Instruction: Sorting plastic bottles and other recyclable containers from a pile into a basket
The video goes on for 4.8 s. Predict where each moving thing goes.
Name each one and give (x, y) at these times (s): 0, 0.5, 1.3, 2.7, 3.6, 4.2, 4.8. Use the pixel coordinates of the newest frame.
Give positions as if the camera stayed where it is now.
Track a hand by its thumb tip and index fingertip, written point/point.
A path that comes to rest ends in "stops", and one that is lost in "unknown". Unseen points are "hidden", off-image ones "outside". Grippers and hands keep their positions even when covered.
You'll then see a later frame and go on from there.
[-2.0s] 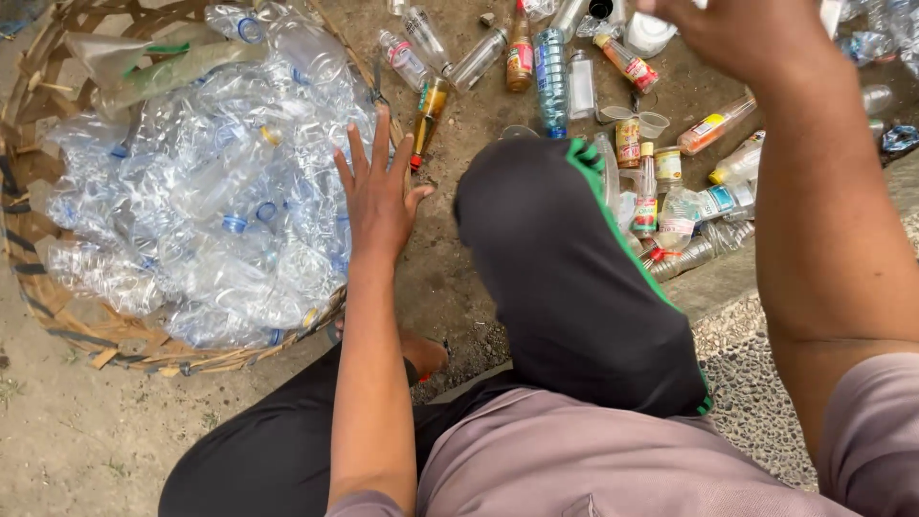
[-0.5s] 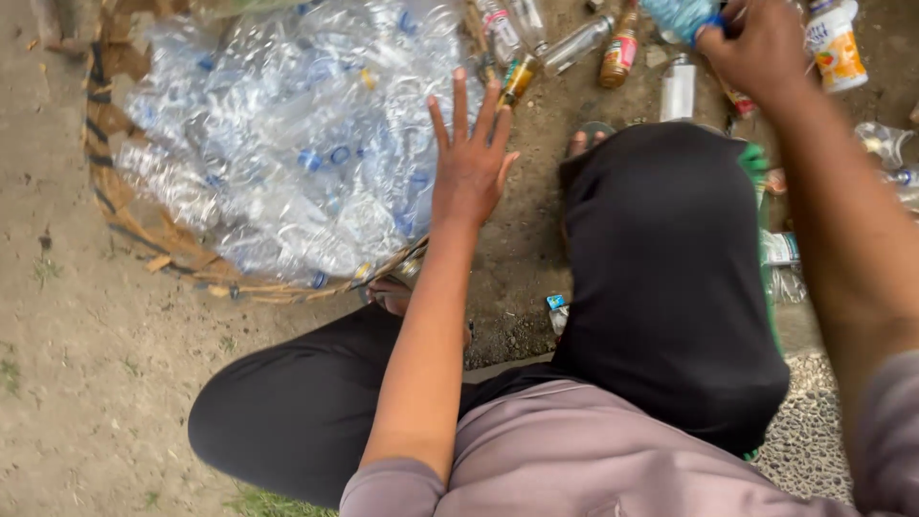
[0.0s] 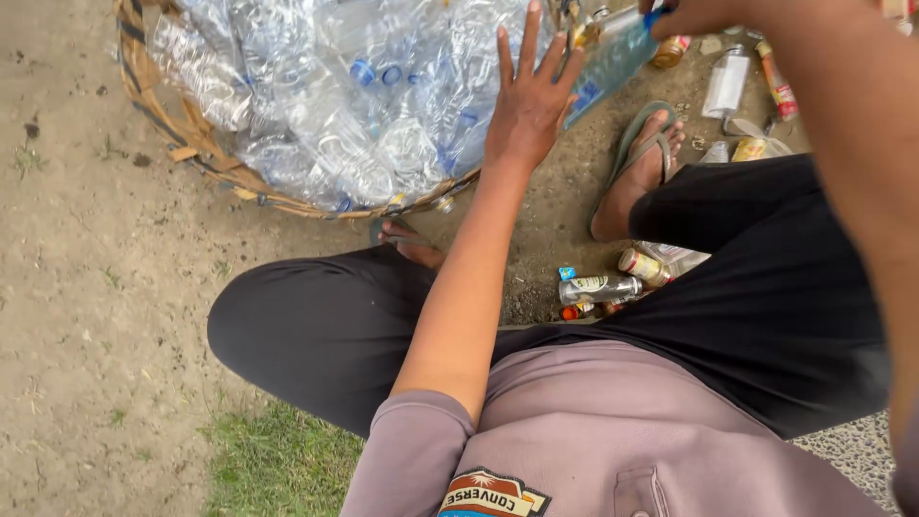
blue-tinted plastic water bottle: (636, 109) (561, 180) (568, 200) (568, 180) (559, 180) (567, 184) (572, 180)
small blue and white bottle label: hidden (542, 193) hidden (556, 179) (545, 181) (550, 174) (607, 113)
left hand: (573, 90)/(577, 50) (574, 80)/(563, 44) (574, 85)/(560, 55) (556, 203)/(549, 176) (559, 200)/(539, 159) (564, 190)/(545, 174) (554, 201)/(538, 176)

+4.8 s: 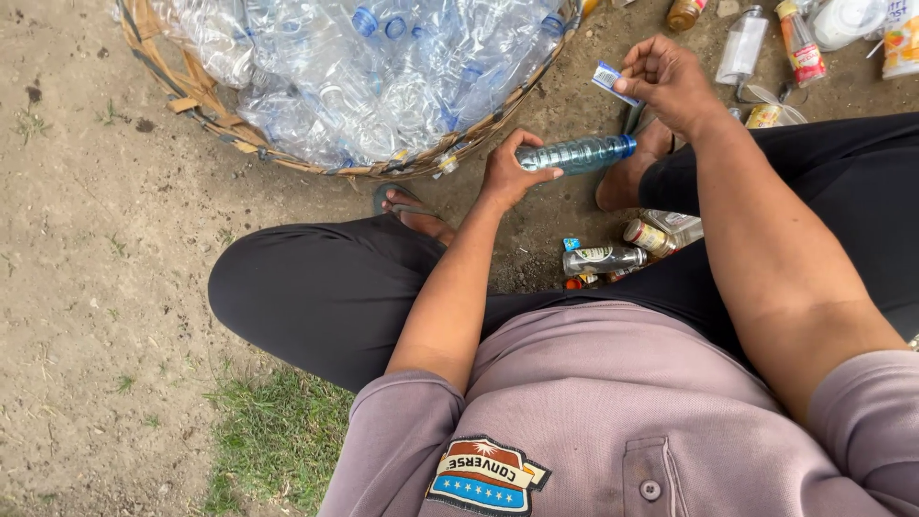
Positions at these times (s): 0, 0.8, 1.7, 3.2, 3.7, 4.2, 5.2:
blue-tinted plastic water bottle: (574, 155) (571, 129) (577, 104) (613, 50) (603, 52) (630, 50) (458, 9)
small blue and white bottle label: (613, 82) (649, 71) (650, 43) hidden outside hidden hidden
left hand: (555, 176)/(539, 150) (542, 145)/(529, 135) (528, 130)/(534, 128) (607, 120)/(592, 81) (595, 121)/(581, 87) (612, 122)/(599, 81) (511, 54)/(476, 20)
right hand: (618, 88)/(623, 69) (651, 71)/(651, 61) (657, 40)/(659, 29) unknown

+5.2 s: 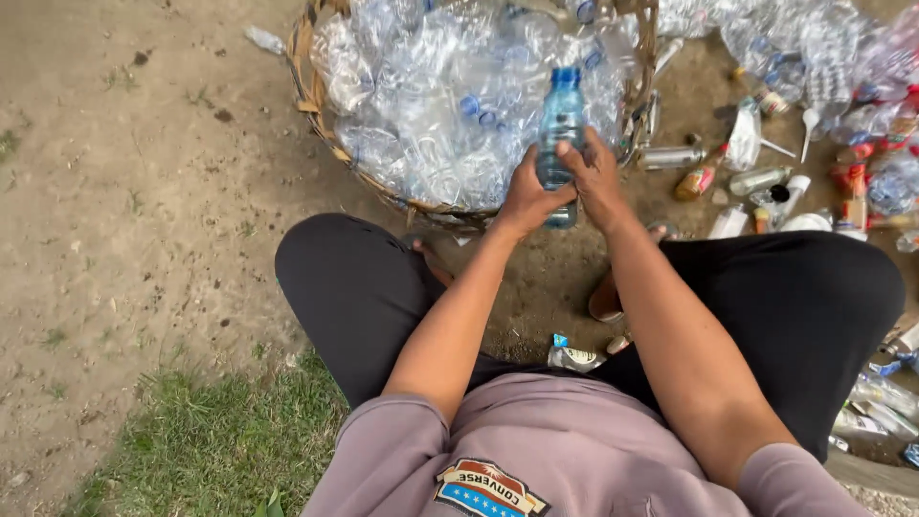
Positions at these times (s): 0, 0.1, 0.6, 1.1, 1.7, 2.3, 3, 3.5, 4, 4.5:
blue-tinted plastic water bottle: (561, 144) (568, 140) (565, 143) (566, 145) (635, 163) (627, 231) (592, 248) (561, 231) (561, 240) (569, 218)
left hand: (584, 187)/(564, 155) (583, 181)/(566, 143) (581, 188)/(563, 138) (583, 185)/(567, 144) (601, 213)/(598, 161) (571, 279)/(602, 241) (541, 306)/(571, 284) (540, 279)/(549, 263) (536, 292)/(545, 265) (540, 258)/(537, 253)
right hand: (550, 143)/(561, 121) (541, 158)/(556, 129) (545, 154)/(556, 136) (548, 152)/(560, 137) (679, 135)/(695, 100) (639, 216)/(670, 205) (640, 226)/(668, 203) (631, 177)/(663, 139) (632, 175)/(675, 139) (662, 194)/(690, 162)

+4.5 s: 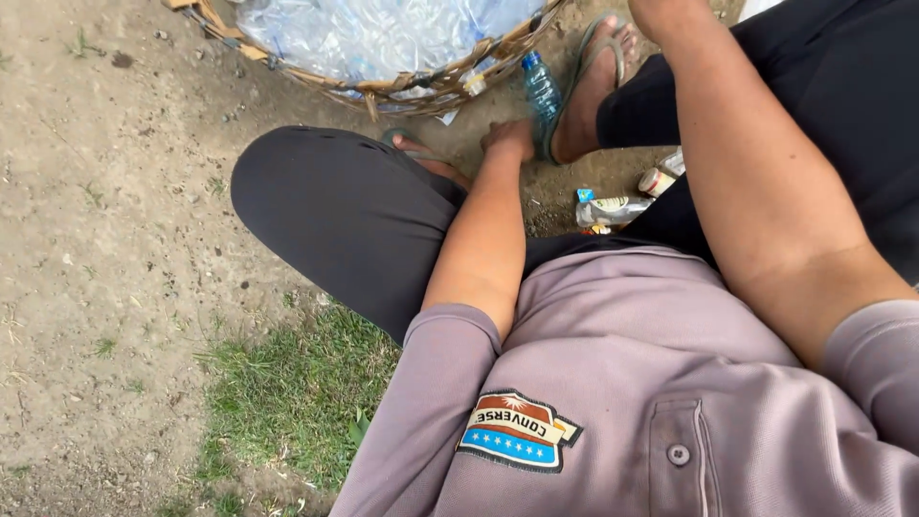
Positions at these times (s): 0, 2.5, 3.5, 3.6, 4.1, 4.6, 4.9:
blue-tinted plastic water bottle: (541, 95) (524, 139) hidden hidden (546, 148) (557, 161) (556, 173)
left hand: (523, 149)/(520, 142) (519, 188)/(518, 154) (534, 167)/(536, 146) (532, 163)/(537, 139) (527, 173)/(536, 145) (529, 195)/(538, 162) (524, 204)/(535, 166)
right hand: (655, 25)/outside (661, 42)/(691, 2) (577, 108)/(582, 68) (580, 107)/(583, 74) (611, 102)/(614, 71) (603, 102)/(610, 78) (602, 137)/(590, 104)

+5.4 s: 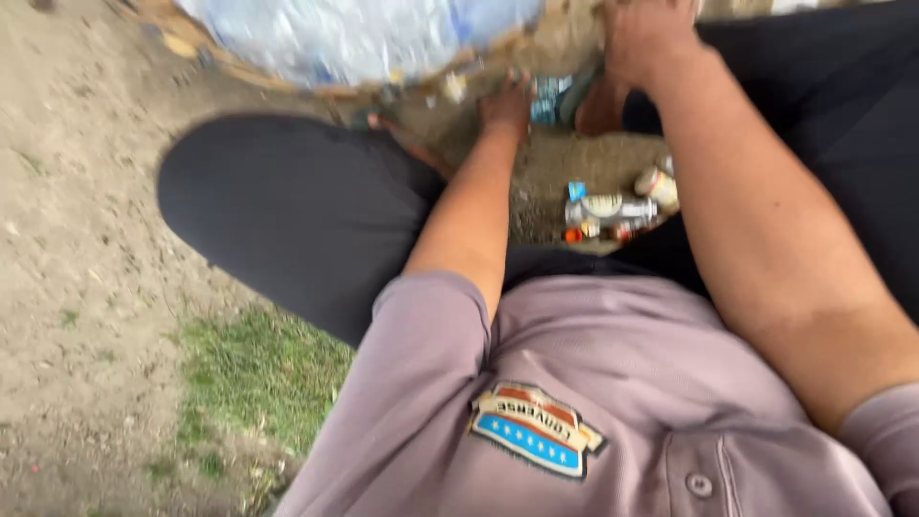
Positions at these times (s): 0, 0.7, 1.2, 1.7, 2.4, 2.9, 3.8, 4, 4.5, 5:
blue-tinted plastic water bottle: (550, 98) (537, 90) (544, 100) (527, 91) (522, 97) (508, 102) (543, 115) (562, 129) (637, 53) outside
left hand: (523, 129)/(534, 88) (498, 138)/(509, 102) (503, 140)/(515, 113) (507, 137)/(514, 106) (515, 124)/(515, 106) (492, 111)/(486, 95) (514, 154)/(498, 113) (528, 145)/(523, 131) (573, 63)/(578, 52) outside
right hand: (616, 39)/(614, 18) (603, 39)/outside (597, 43)/(595, 9) (584, 13)/outside (570, 21)/(574, 7) (559, 37)/(571, 27) (615, 72)/(613, 50) (588, 80)/(601, 40) (666, 8)/outside outside

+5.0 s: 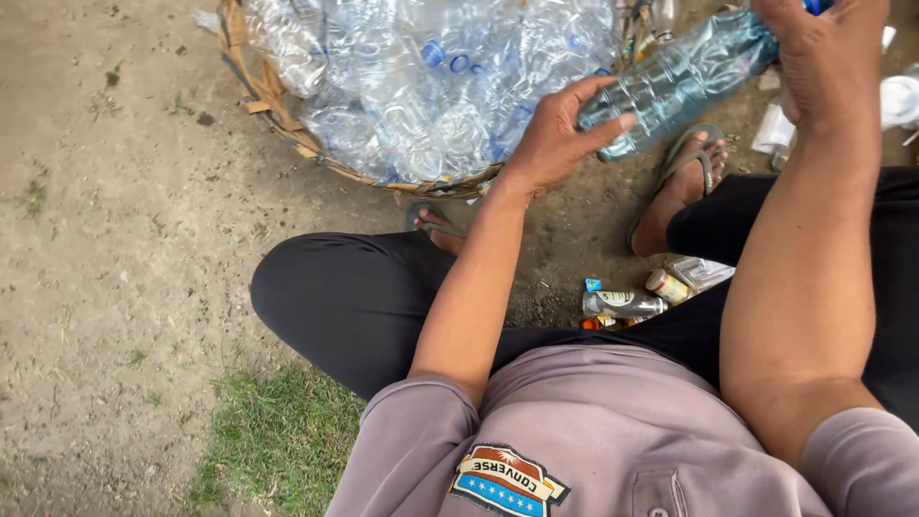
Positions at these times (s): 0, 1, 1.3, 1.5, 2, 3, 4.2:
blue-tinted plastic water bottle: (686, 78) (521, 127) (525, 130) (529, 129) (529, 155) (535, 118) (535, 118)
left hand: (626, 128)/(618, 82) (493, 148)/(474, 123) (497, 139)/(506, 121) (511, 129)/(505, 125) (522, 122)/(514, 126) (509, 217)/(540, 127) (518, 205)/(516, 153)
right hand: outside (539, 109)/(540, 94) (544, 109)/(543, 101) (545, 113)/(547, 105) (544, 126)/(543, 121) (672, 51)/outside (716, 127)/(729, 65)

